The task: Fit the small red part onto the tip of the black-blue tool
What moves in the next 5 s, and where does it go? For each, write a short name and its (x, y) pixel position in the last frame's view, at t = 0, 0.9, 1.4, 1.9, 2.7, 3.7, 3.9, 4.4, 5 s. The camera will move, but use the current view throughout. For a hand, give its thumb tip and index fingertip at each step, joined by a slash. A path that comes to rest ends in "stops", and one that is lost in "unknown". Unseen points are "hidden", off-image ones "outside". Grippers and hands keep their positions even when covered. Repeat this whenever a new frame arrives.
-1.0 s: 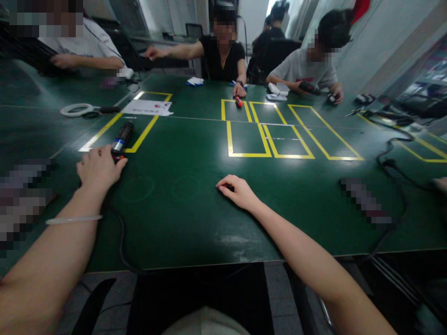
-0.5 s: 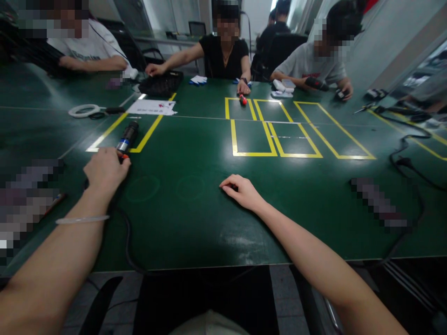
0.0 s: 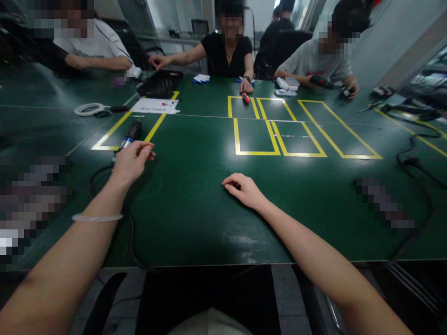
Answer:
black-blue corded electric screwdriver: (131, 139) (131, 139) (131, 139) (131, 139) (143, 144) (223, 167) (223, 167) (220, 164) (159, 146)
small red part: (151, 146) (220, 188) (222, 186) (223, 186) (225, 181) (225, 184) (225, 184) (216, 182) (156, 161)
left hand: (151, 149)/(153, 146) (218, 187)/(223, 182) (222, 190)/(222, 187) (218, 179)/(217, 186) (156, 164)/(140, 153) (226, 191)/(220, 171) (228, 188)/(220, 169) (219, 185)/(217, 164) (164, 163)/(153, 148)
right hand: (227, 186)/(223, 187) (224, 191)/(223, 187) (224, 188)/(224, 185) (225, 191)/(225, 187) (228, 185)/(228, 182) (228, 187)/(227, 187) (229, 186)/(227, 187) (232, 184)/(229, 184) (235, 182)/(231, 182)

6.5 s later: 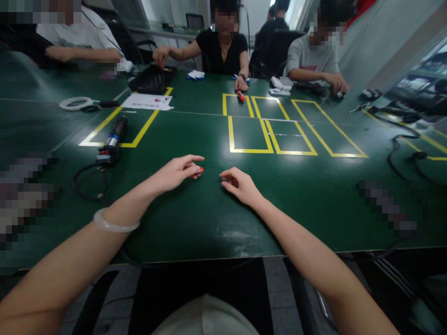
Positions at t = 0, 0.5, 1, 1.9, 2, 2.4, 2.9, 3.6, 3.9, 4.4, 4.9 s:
black-blue corded electric screwdriver: (114, 139) (114, 139) (114, 139) (115, 137) (117, 138) (170, 146) (220, 164) (221, 161) (198, 152) (124, 137) (121, 135)
small red part: (200, 170) (216, 184) (216, 181) (220, 178) (221, 178) (220, 179) (221, 182) (218, 179) (193, 171) (154, 159) (118, 148)
left hand: (201, 168)/(205, 160) (217, 182)/(218, 173) (215, 182)/(213, 186) (130, 160)/(111, 151) (135, 160)/(117, 151) (180, 167)/(169, 154) (220, 188)/(218, 169) (218, 181)/(215, 163) (196, 172)/(190, 154) (130, 152)/(115, 145) (126, 149)/(117, 148)

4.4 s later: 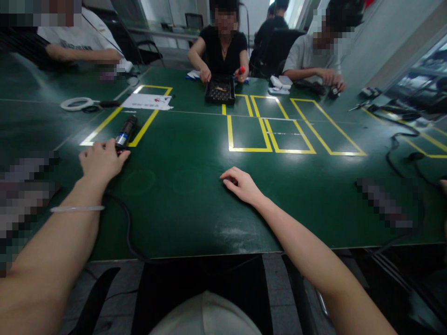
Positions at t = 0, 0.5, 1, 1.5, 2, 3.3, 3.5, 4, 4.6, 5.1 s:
black-blue corded electric screwdriver: (124, 136) (121, 134) (123, 136) (123, 136) (123, 136) (164, 143) (169, 143) (219, 159) (219, 160) (199, 153)
small red part: (154, 158) (118, 147) (211, 179) (216, 185) (218, 184) (218, 181) (219, 180) (221, 178) (219, 179) (196, 173)
left hand: (131, 150)/(116, 144) (126, 147)/(117, 147) (211, 181)/(216, 166) (213, 192)/(218, 176) (214, 184)/(209, 191) unknown
right hand: (225, 182)/(221, 181) (224, 182)/(220, 181) (221, 186)/(215, 176) (217, 188)/(214, 185) (216, 189)/(213, 180) (221, 184)/(219, 179) (221, 182)/(220, 180) (223, 181)/(223, 182) (224, 180)/(221, 182) (226, 178)/(222, 179)

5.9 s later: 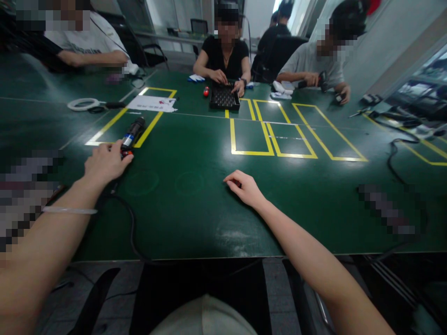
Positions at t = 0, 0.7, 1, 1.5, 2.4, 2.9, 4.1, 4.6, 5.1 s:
black-blue corded electric screwdriver: (131, 137) (128, 135) (128, 138) (128, 138) (137, 139) (195, 153) (223, 162) (222, 162) (213, 158)
small red part: (128, 154) (126, 147) (188, 157) (219, 187) (225, 178) (228, 180) (228, 179) (224, 178) (208, 176)
left hand: (137, 155)/(124, 143) (133, 148)/(125, 147) (183, 156)/(188, 156) (219, 181)/(226, 169) (150, 158)/(134, 149) (203, 175)/(193, 158) (230, 190)/(222, 169) (227, 181)/(220, 168) (211, 178)/(210, 160)
right hand: (228, 183)/(225, 184) (228, 183)/(224, 184) (228, 183)/(223, 182) (219, 191)/(217, 186) (225, 180)/(224, 179) (228, 174)/(229, 180) (228, 175)/(231, 177) (228, 175)/(225, 173) (228, 176)/(223, 171)

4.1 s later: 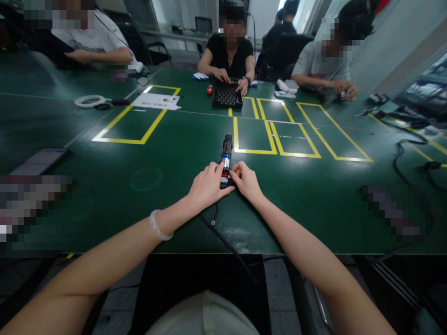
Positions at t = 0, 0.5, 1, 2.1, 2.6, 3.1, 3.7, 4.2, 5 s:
black-blue corded electric screwdriver: (226, 159) (224, 159) (216, 155) (130, 133) (131, 133) (131, 133) (131, 133) (134, 135) (200, 151)
small red part: (230, 176) (227, 175) (210, 173) (131, 149) (152, 138) (218, 183) (221, 183) (226, 181) (231, 175)
left hand: (232, 187)/(225, 166) (229, 178)/(222, 165) (213, 175)/(213, 157) (138, 152)/(127, 148) (155, 144)/(154, 141) (220, 182)/(224, 171) (151, 145)/(132, 129) (147, 152)/(129, 146) (206, 173)/(197, 157)
right hand: (230, 172)/(233, 174) (230, 172)/(227, 170) (230, 173)/(226, 168) (229, 175)/(224, 177) (228, 175)/(225, 177) (221, 188)/(219, 181) (223, 186)/(222, 183) (228, 181)/(224, 177) (232, 171)/(232, 175)

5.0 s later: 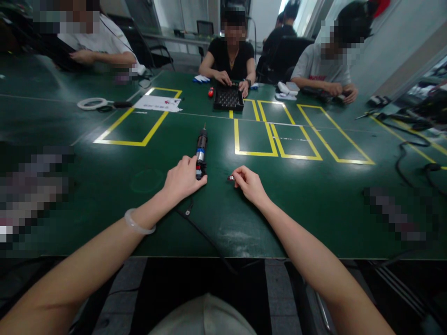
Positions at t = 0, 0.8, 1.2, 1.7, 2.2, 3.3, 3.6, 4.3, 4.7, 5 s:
black-blue corded electric screwdriver: (201, 154) (228, 163) (229, 163) (223, 161) (166, 144) (130, 136) stops
small red part: (232, 178) (231, 179) (230, 179) (219, 179) (161, 160) (123, 147) (163, 149) (221, 186) (224, 184) (224, 183)
left hand: (207, 176)/(198, 159) (231, 188)/(225, 170) (232, 186)/(225, 171) (222, 181)/(216, 166) (168, 162)/(156, 152) (128, 149)/(119, 150) (161, 150)/(165, 148) (218, 186)/(225, 178) (222, 186)/(220, 190) (222, 187)/(221, 187)
right hand: (233, 173)/(233, 178) (233, 178)/(234, 181) (232, 178)/(233, 177) (231, 181)/(227, 172) (230, 182)/(227, 175) (228, 183)/(225, 179) (228, 182)/(225, 180) (222, 188)/(221, 184) stops

